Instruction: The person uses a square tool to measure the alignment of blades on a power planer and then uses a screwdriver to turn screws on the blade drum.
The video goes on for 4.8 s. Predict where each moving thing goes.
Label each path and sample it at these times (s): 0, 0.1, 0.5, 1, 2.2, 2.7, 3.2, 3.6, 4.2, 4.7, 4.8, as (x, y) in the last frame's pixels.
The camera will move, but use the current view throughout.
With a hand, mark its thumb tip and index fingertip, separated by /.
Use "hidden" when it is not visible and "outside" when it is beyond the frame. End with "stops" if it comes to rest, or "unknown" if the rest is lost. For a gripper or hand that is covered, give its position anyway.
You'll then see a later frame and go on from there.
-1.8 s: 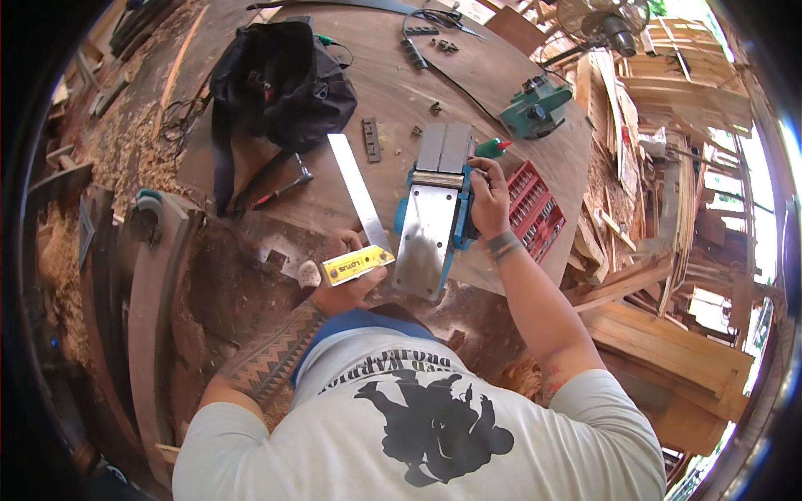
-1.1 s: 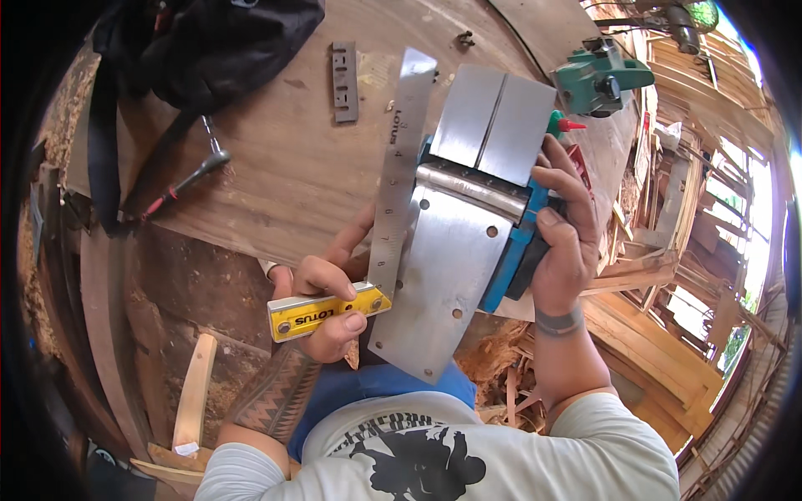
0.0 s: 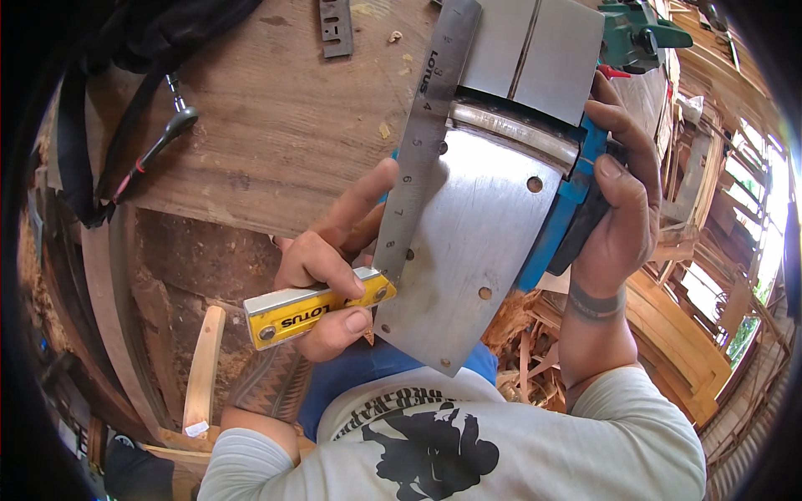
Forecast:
steel try square with yellow handle: (396, 232) (394, 231) (398, 234) (401, 234) (405, 228) (406, 228) (409, 230) stops
left hand: (370, 310)/(353, 291) (373, 315)/(356, 293) (371, 310)/(352, 290) (368, 316)/(358, 289) (377, 325)/(360, 292) (390, 329)/(372, 288) (411, 322)/(384, 281) (412, 320)/(383, 283) (409, 302)/(380, 278) stops
right hand: (614, 171)/(593, 104) (612, 171)/(593, 104) (607, 186)/(596, 106) (612, 183)/(596, 103) (610, 182)/(599, 98) (629, 216)/(612, 107) (627, 202)/(606, 97) (632, 204)/(602, 105) (631, 209)/(608, 102) (628, 180)/(607, 103) (628, 180)/(608, 103)

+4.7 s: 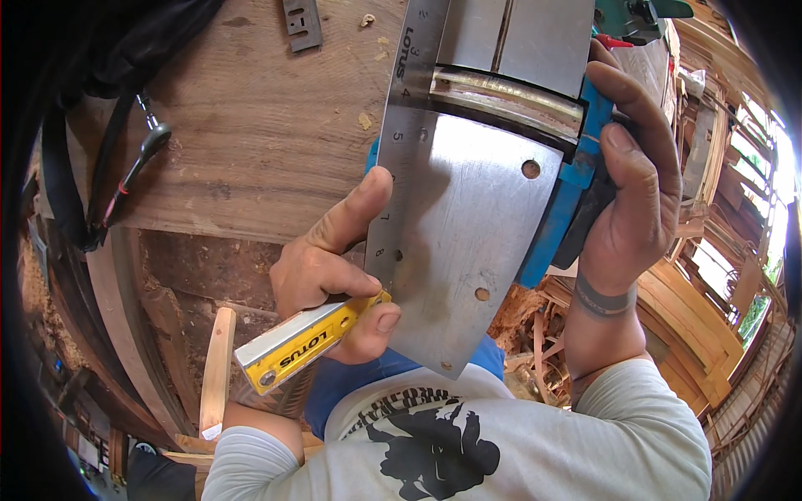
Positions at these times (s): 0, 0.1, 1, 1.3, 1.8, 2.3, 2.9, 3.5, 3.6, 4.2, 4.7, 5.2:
steel try square with yellow handle: (383, 234) (384, 234) (382, 232) (379, 230) (381, 228) (281, 234) (220, 158) (194, 185) stops
blue power planer: (489, 160) (488, 161) (486, 159) (485, 158) (485, 157) (477, 156) (485, 159) (485, 159) (485, 159) (476, 135) (470, 143) (473, 167)
dark-handled screwdriver: hidden hidden hidden hidden hidden hidden (537, 187) (582, 194) (640, 193) (359, 69) (331, 40) (728, 111)
left hand: (398, 302)/(364, 284) (398, 303)/(363, 285) (394, 298)/(363, 283) (389, 296)/(362, 283) (387, 290)/(362, 278) (306, 207)/(293, 206) (264, 200)/(266, 163) (386, 247)/(333, 157) (493, 275)/(449, 143) (537, 248)/(516, 131) (527, 224)/(512, 128) (394, 251)/(363, 142)
right hand: (636, 163)/(607, 74) (636, 163)/(608, 74) (634, 147)/(611, 67) (637, 147)/(607, 68) (641, 142)/(608, 64) (612, 124)/(590, 78) (587, 131)/(586, 115) (570, 172)/(560, 154) (643, 173)/(632, 147) outside outside (722, 72)/(698, 60)

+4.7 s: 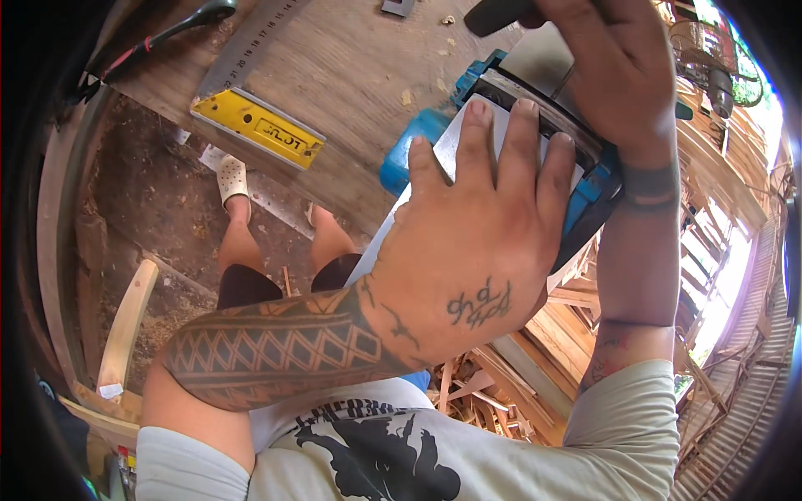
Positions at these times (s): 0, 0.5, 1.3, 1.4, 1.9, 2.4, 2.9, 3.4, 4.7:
steel try square with yellow handle: (226, 78) (226, 78) (285, 110) (292, 117) (409, 188) (410, 186) (406, 184) (406, 194) (404, 197)
blue power planer: (508, 144) (507, 161) (510, 162) (512, 162) (512, 159) (519, 158) (527, 154) (518, 160) (516, 158)
dark-handled screwdriver: (499, 14) (699, 180) hidden hidden hidden hidden hidden hidden hidden
left hand: (532, 224)/(544, 144) (404, 215)/(431, 103) (276, 145)/(258, 115) (279, 148)/(257, 134) (345, 244)/(316, 219) (385, 260)/(365, 228) (387, 255)/(374, 229) (385, 258)/(373, 230) (401, 290)/(380, 227)
right hand: outside (702, 156)/(685, 144) (619, 154)/(607, 118) (620, 160)/(608, 121) (612, 194)/(611, 129) (614, 192)/(609, 119) (630, 196)/(617, 113) (616, 197)/(611, 121) (616, 193)/(610, 113)

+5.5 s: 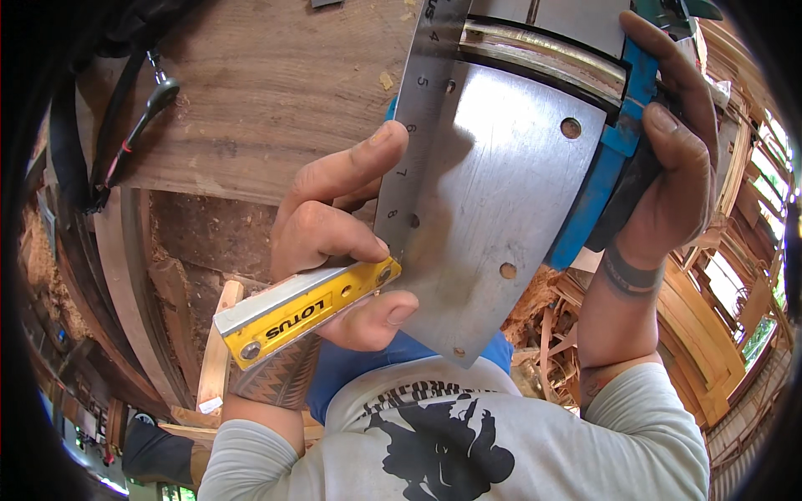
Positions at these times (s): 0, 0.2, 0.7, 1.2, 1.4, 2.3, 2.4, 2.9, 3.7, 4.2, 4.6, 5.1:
steel try square with yellow handle: (397, 204) (398, 205) (397, 205) (398, 204) (397, 203) (345, 201) (323, 194) (315, 126) (307, 141) stops
blue power planer: (518, 120) (518, 120) (516, 121) (517, 121) (516, 120) (512, 121) (511, 120) (507, 125) (515, 123) (513, 125) (519, 122) (521, 92)
left hand: (420, 311)/(378, 245) (420, 312)/(379, 247) (422, 303)/(378, 251) (420, 298)/(377, 249) (421, 298)/(377, 250) (360, 253)/(331, 242) (352, 226)/(323, 224) (342, 216)/(342, 188) (431, 95)/(431, 47) (450, 146)/(434, 46) (455, 158)/(438, 41) (603, 214)/(575, 67)
right hand: (667, 126)/(627, 24) (667, 128)/(630, 26) (666, 128)/(630, 26) (664, 128)/(629, 28) (664, 128)/(628, 28) (659, 118)/(628, 35) (659, 115)/(625, 36) (659, 118)/(622, 40) (657, 122)/(624, 44) stops

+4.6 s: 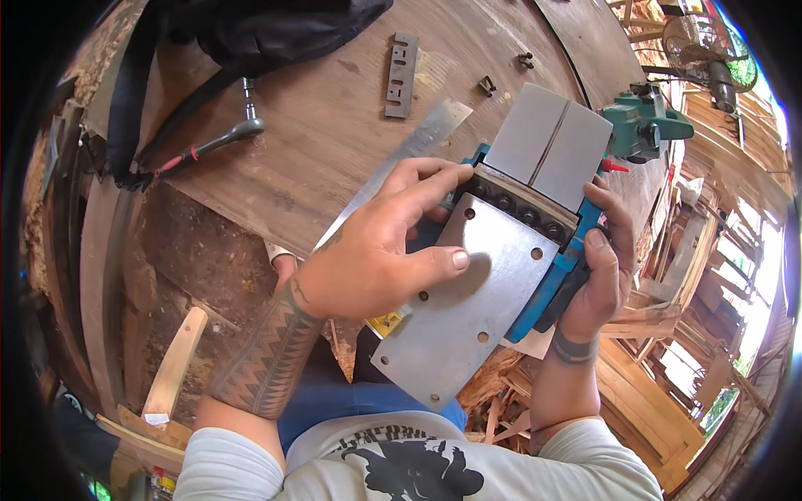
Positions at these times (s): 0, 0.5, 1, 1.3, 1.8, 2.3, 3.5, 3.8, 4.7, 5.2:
steel try square with yellow handle: (348, 215) (348, 215) (340, 241) (338, 231) (215, 122) (248, 125) (268, 122) (271, 127) (253, 108) (343, 281)
blue power planer: (501, 242) (510, 223) (488, 246) (486, 249) (491, 246) hidden hidden hidden (474, 265) (474, 265)
left hand: (464, 265)/(464, 179) (548, 306)/(545, 215) (556, 286)/(549, 217) (560, 286)/(554, 217) (572, 289)/(558, 214) unknown
right hand: (594, 245)/(589, 189) (597, 156)/(604, 106) (410, 163)/(401, 156) (411, 165)/(396, 156) (351, 141)/(339, 114) (375, 152)/(372, 129) (395, 160)/(387, 141) (395, 164)/(385, 144) (403, 115)/(397, 92) (479, 232)/(455, 214)

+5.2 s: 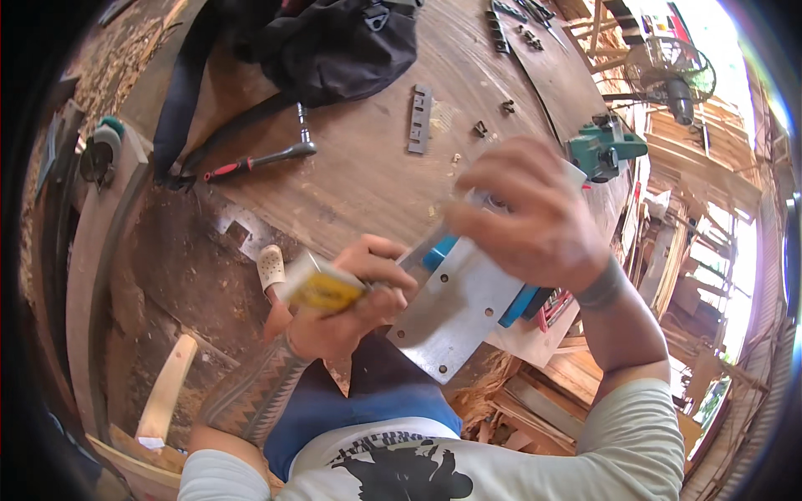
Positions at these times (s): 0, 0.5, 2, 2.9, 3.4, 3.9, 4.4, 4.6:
steel try square with yellow handle: (395, 269) (432, 257) (438, 264) stops
blue power planer: (482, 276) (478, 257) stops
left hand: (393, 325)/(409, 282) (407, 293)/(425, 284) (428, 325)/(435, 291) (437, 339)/(440, 296) (434, 326)/(429, 298) (435, 330)/(431, 302) (429, 333)/(431, 299) (425, 335)/(429, 299)
right hand: (490, 229)/(478, 215) (567, 238)/(570, 210) (565, 263)/(565, 208) stops

